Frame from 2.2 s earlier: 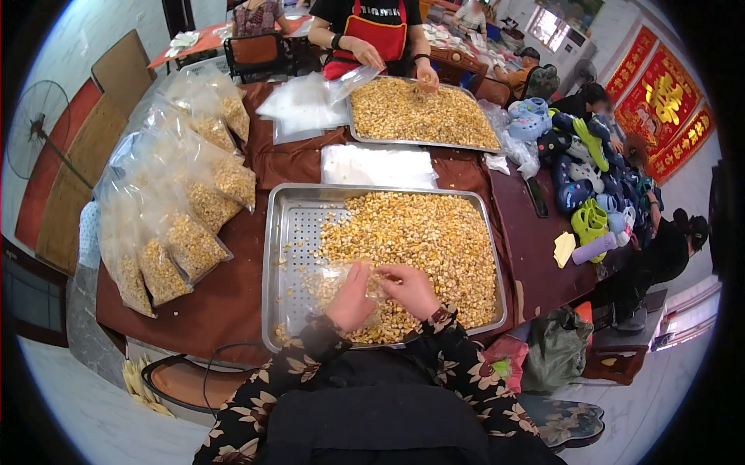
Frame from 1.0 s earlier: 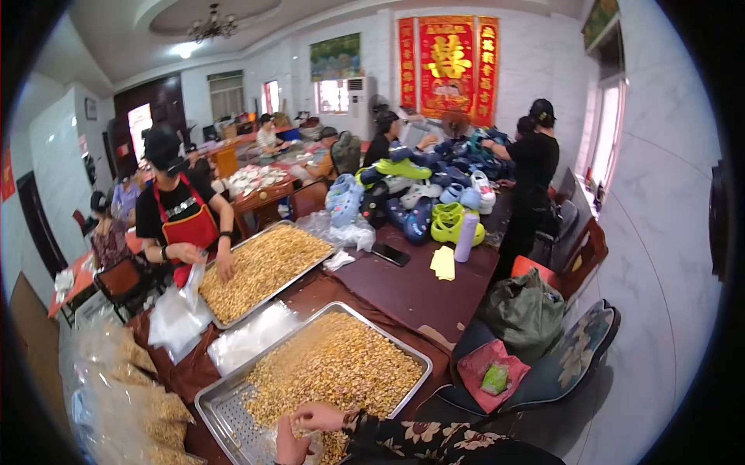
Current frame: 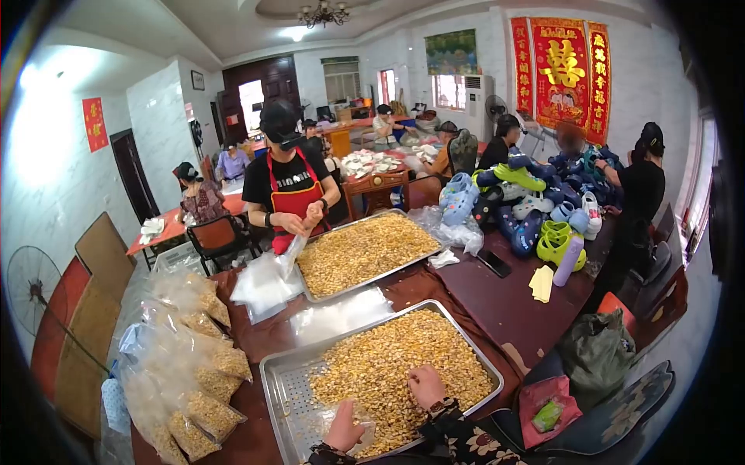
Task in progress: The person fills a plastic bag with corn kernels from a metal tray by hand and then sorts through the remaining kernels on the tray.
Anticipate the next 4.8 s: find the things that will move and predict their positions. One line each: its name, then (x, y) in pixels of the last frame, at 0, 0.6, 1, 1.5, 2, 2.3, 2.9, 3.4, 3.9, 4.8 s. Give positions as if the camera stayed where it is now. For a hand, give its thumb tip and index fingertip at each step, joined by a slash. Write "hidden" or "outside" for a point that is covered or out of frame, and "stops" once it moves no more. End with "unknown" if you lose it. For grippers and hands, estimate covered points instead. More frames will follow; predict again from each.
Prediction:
right hand: (410, 380)/(412, 375) (413, 376)/(416, 371) (365, 408)/(364, 407) (381, 408)/(383, 400) (423, 389)/(433, 372) (425, 372)/(427, 366) (368, 413)/(363, 409) (399, 378)/(399, 360) (395, 363)/(393, 359) (388, 379)/(383, 368)

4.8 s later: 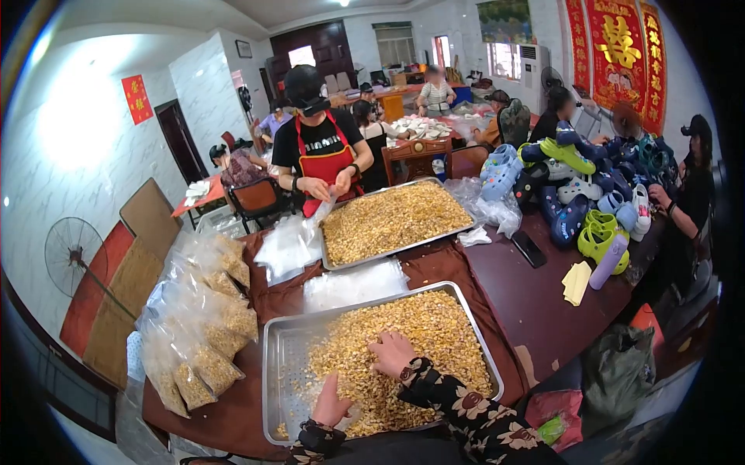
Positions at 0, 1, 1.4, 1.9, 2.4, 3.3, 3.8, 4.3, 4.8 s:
clear plastic bag with corn kernels: (326, 401) (322, 397) (319, 397) (318, 400) (320, 399) (319, 401) (290, 401) (320, 393) (322, 396)
left hand: (348, 399)/(335, 372) (349, 396)/(334, 372) (348, 396)/(336, 373) (347, 398)/(335, 374) (346, 399)/(333, 375) (345, 399)/(332, 371) (291, 405)/(278, 376) (344, 394)/(333, 364) (344, 395)/(337, 369)
right hand: (377, 363)/(375, 351) (348, 388)/(342, 381) (390, 369)/(392, 344) (389, 350)/(391, 345) (344, 371)/(344, 362) (351, 369)/(347, 364) (369, 363)/(366, 355) (381, 372)/(372, 351) (363, 362)/(363, 362)

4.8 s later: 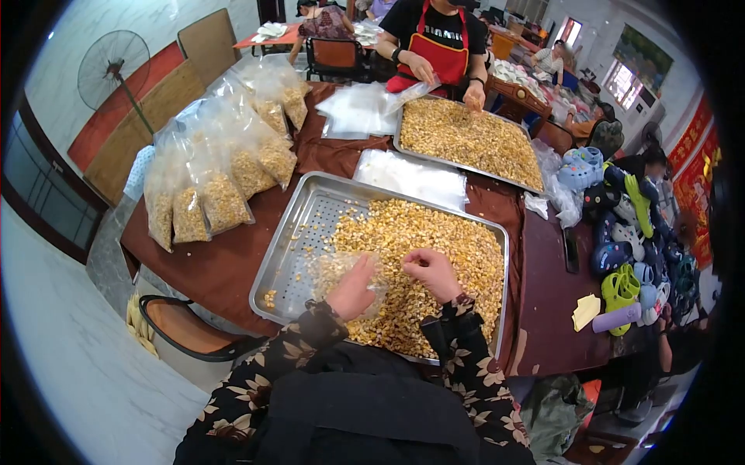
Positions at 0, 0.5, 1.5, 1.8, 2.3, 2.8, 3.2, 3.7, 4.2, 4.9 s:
clear plastic bag with corn kernels: (340, 280) (349, 278) (339, 281) (336, 281) (337, 284) (346, 273) (330, 279) (346, 274) (355, 285) (355, 283)
left hand: (364, 290)/(372, 257) (366, 293)/(374, 258) (368, 294)/(365, 259) (370, 294)/(367, 258) (368, 297)/(378, 270) (384, 274)/(380, 252) (368, 294)/(370, 261) (365, 291)/(367, 257) (365, 296)/(367, 263) (356, 287)/(364, 253)
right hand: (407, 264)/(405, 262) (404, 268)/(404, 245) (377, 280)/(380, 270) (427, 282)/(442, 258) (430, 273)/(433, 269) (386, 282)/(386, 271) (430, 277)/(444, 255) (433, 263)/(436, 257) (383, 283)/(385, 269) (419, 282)/(425, 275)

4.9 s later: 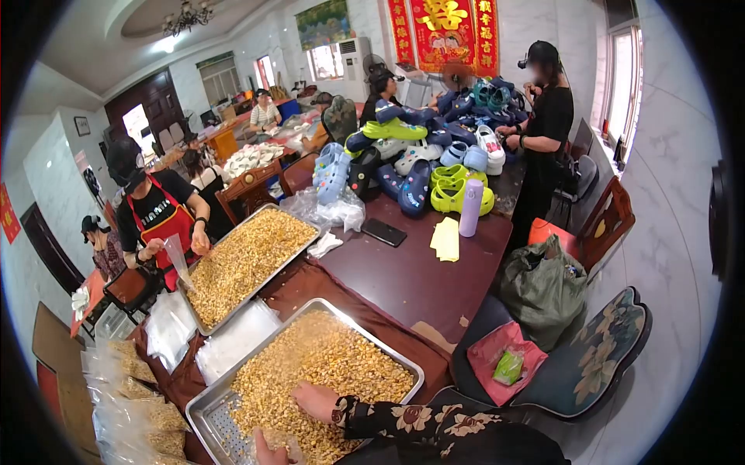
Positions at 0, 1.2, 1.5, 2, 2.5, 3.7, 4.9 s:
right hand: (299, 406)/(298, 397) (289, 405)/(289, 397) (284, 392)/(283, 390) (282, 424)/(270, 413) (294, 401)/(288, 396) (291, 409)/(283, 399) (300, 408)/(288, 393)

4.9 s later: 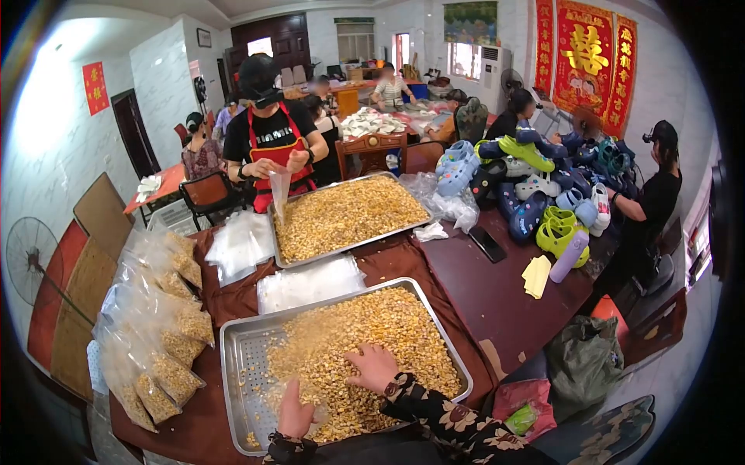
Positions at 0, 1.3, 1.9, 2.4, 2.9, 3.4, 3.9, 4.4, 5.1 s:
right hand: (353, 373)/(350, 355) (338, 373)/(329, 361) (320, 401)/(313, 394) (356, 378)/(353, 354) (351, 356)/(350, 349) (332, 370)/(329, 362) (348, 379)/(345, 359) (328, 378)/(327, 371) (345, 375)/(340, 364)

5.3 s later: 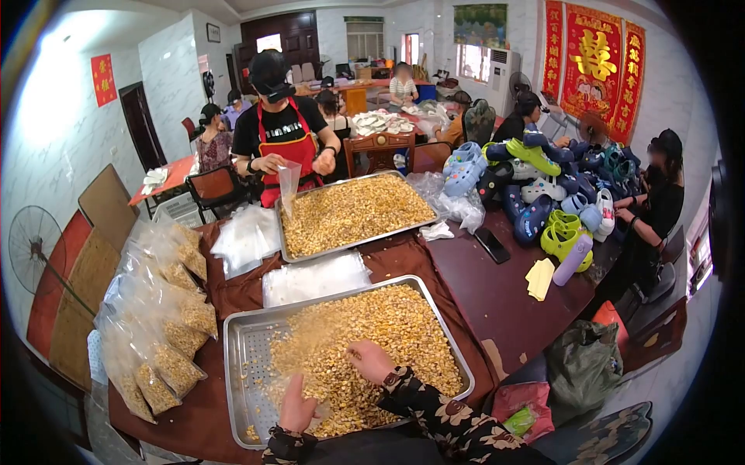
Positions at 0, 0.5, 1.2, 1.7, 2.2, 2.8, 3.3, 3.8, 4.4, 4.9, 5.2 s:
clear plastic bag with corn kernels: (294, 398) (293, 399) (288, 398) (272, 405) (249, 400) (280, 393) (283, 394) (284, 394) (291, 395) stops
left hand: (312, 401)/(300, 372) (311, 400)/(299, 373) (309, 398)/(297, 371) (278, 407)/(266, 376) (238, 407)/(232, 375) (310, 393)/(296, 364) (320, 395)/(301, 366) stops
right hand: (350, 359)/(348, 352) (330, 375)/(329, 363) (352, 362)/(351, 354) (320, 380)/(316, 368) (344, 359)/(343, 351) (342, 365)/(332, 358) (322, 373)/(320, 364) (363, 384)/(355, 358) (346, 363)/(346, 361) (327, 364)/(320, 356) (347, 369)/(339, 358)

